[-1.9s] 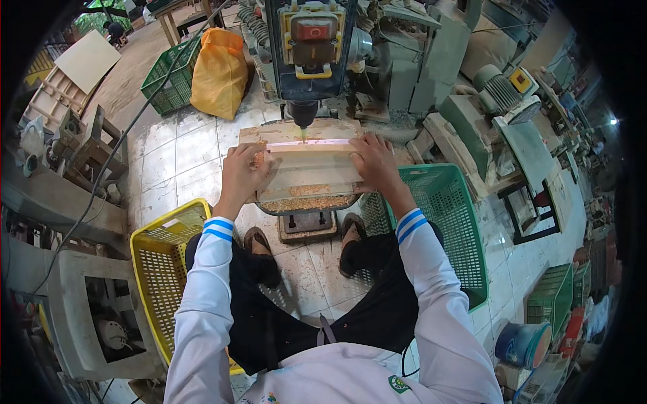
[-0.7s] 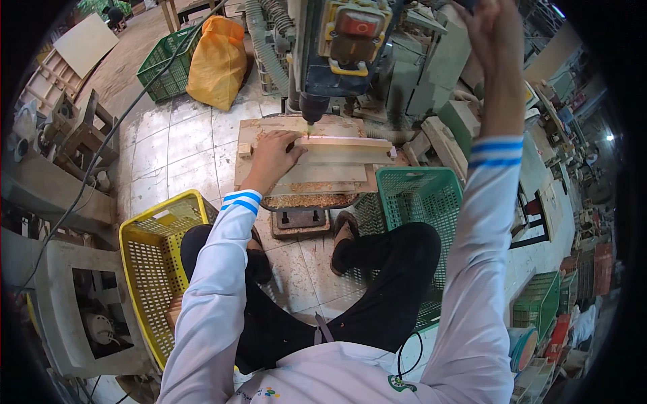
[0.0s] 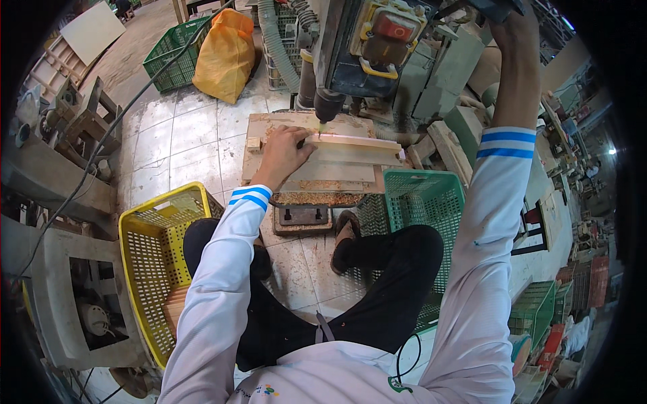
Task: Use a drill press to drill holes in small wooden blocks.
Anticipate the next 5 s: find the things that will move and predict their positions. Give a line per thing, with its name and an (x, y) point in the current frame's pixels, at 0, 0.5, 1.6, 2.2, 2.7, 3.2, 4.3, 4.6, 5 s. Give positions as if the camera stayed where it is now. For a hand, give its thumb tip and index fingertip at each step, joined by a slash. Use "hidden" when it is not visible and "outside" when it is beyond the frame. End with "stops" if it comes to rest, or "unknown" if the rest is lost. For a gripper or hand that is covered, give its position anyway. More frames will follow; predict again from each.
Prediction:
wooden slat: (353, 141) (353, 141) (353, 141) (353, 141) (350, 142) (318, 139) stops
drill press feed lever with black grip: (495, 8) (507, 19) (428, 152) (449, 155) hidden hidden outside (487, 3) (511, 22)
left hand: (312, 147)/(310, 133) (311, 146)/(310, 133) (311, 148)/(310, 135) (310, 148)/(309, 134) (311, 148)/(306, 132) (281, 148)/(276, 137) (313, 147)/(309, 133) stops

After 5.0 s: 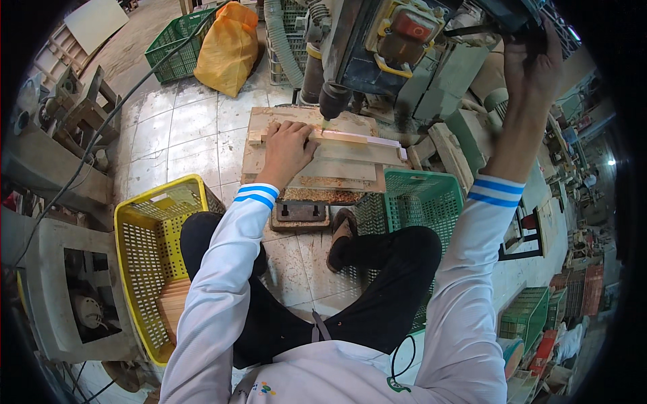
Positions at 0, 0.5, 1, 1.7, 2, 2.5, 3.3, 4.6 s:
wooden slat: (316, 135) (316, 134) (317, 134) (317, 134) (306, 138) (363, 209) (412, 195) (388, 307)
drill press feed lever with black grip: (521, 30) (487, 146) (435, 157) (536, 73) hidden hidden hidden hidden
left hand: (315, 142)/(312, 128) (314, 143)/(310, 129) (316, 143)/(311, 130) (314, 143)/(310, 131) (314, 148)/(308, 135) (357, 205)/(362, 212) (345, 233)/(353, 228) (286, 244)/(290, 233)
right hand: (550, 26)/(533, 5) (517, 131)/(500, 118) (451, 163)/(449, 137) (584, 223)/(594, 163) (516, 167)/(502, 136) (438, 191)/(428, 181) (399, 235)/(409, 220) (382, 307)/(381, 308)

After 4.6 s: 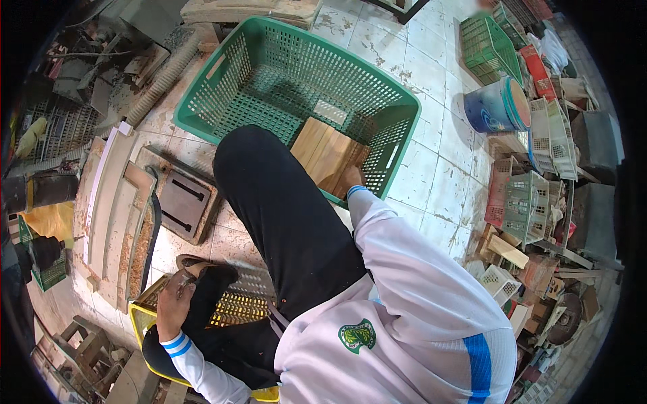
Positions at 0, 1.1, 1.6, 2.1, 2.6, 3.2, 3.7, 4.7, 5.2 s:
wooden slat: hidden hidden hidden (226, 350) (156, 399) (118, 315) (141, 302) (130, 309) (129, 312)
left hand: (189, 288)/(183, 273) (169, 382)/(165, 375) (231, 329)/(232, 330) (216, 340)/(217, 341) outside (90, 331)/(94, 318) (97, 317)/(95, 302) (98, 335)/(93, 319) (98, 336)/(93, 320)
right hand: (343, 175)/(345, 176) (228, 50)/(221, 51) (185, 107)/(188, 96) (189, 103)/(192, 92) (160, 124)/(158, 116) (143, 314)/(117, 306) (148, 292)/(130, 278) (115, 299)/(102, 268) (111, 285)/(100, 254)

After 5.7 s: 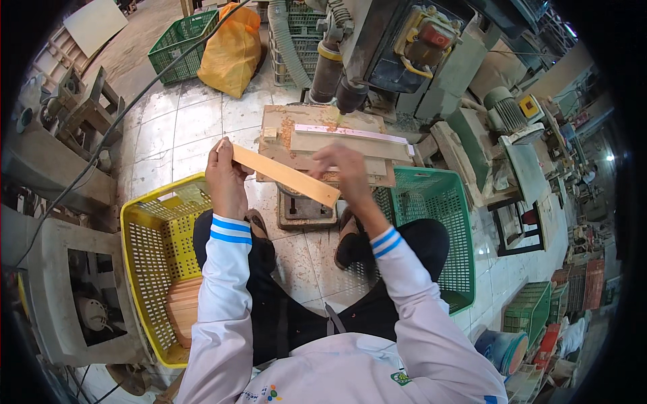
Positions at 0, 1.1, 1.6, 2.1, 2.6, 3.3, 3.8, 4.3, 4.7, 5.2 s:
wooden slat: (282, 175) (348, 138) (358, 136) (366, 137) stops
drill press feed lever with black grip: hidden hidden hidden hidden (502, 28) (508, 22) (522, 35) (500, 127) (450, 148) (427, 146)
left hand: (225, 142)/(231, 138) (311, 143)/(305, 132) (317, 141)/(315, 129) (324, 140)/(324, 125) stops
right hand: (326, 153)/(314, 160) (388, 149)/(387, 137) (399, 148)/(397, 135) (453, 136)/(449, 131) outside outside (539, 28)/(533, 16) (523, 112)/(517, 103) (462, 150)/(458, 133) (432, 151)/(434, 137)

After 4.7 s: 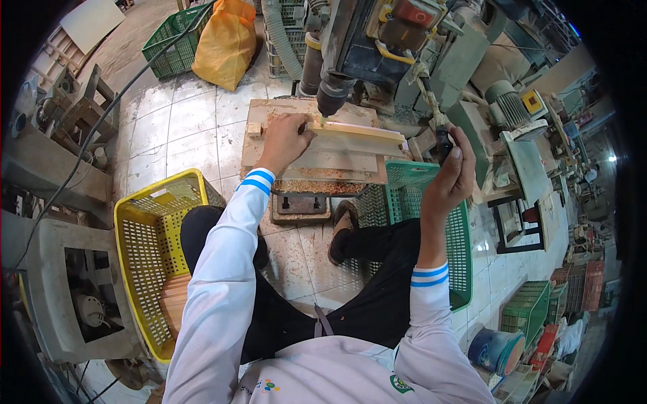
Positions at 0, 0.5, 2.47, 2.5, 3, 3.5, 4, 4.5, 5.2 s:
wooden slat: (355, 129) (357, 130) (318, 126) stops
drill press feed lever with black grip: (445, 144) (420, 141) hidden hidden (500, 4) (508, 7) (530, 46) (457, 148) (422, 146)
right hand: (457, 148)/(454, 128) (425, 148)/(428, 131) (353, 135)/(354, 123) (356, 130)/(358, 120) unknown

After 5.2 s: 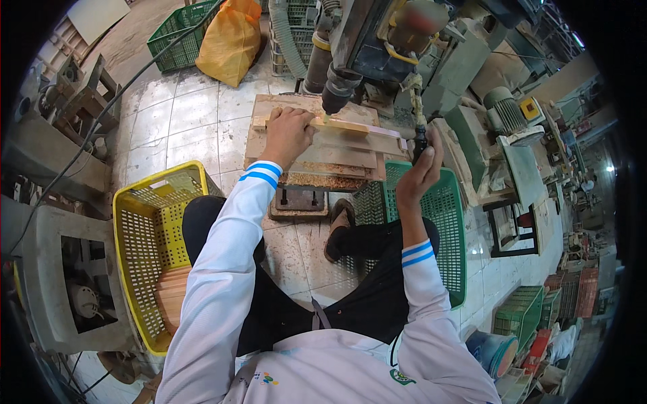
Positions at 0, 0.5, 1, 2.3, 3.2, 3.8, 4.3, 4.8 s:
wooden slat: (318, 122) (319, 122) (349, 147) (375, 170) (448, 252) (387, 297) (377, 302) hidden
left hand: (312, 129)/(311, 118) (312, 128)/(310, 117) (328, 176)/(326, 161) (368, 194)/(367, 171) (306, 247)/(319, 234) (302, 248)/(307, 235) (300, 249)/(304, 234) (303, 239)/(309, 237)
right hand: (435, 151)/(436, 129) (540, 152)/(529, 112) (443, 140)/(432, 133) (395, 144)/(386, 143) (466, 253)/(474, 257) (409, 287)/(413, 289) (394, 296)/(394, 295) (437, 223)/(434, 220)

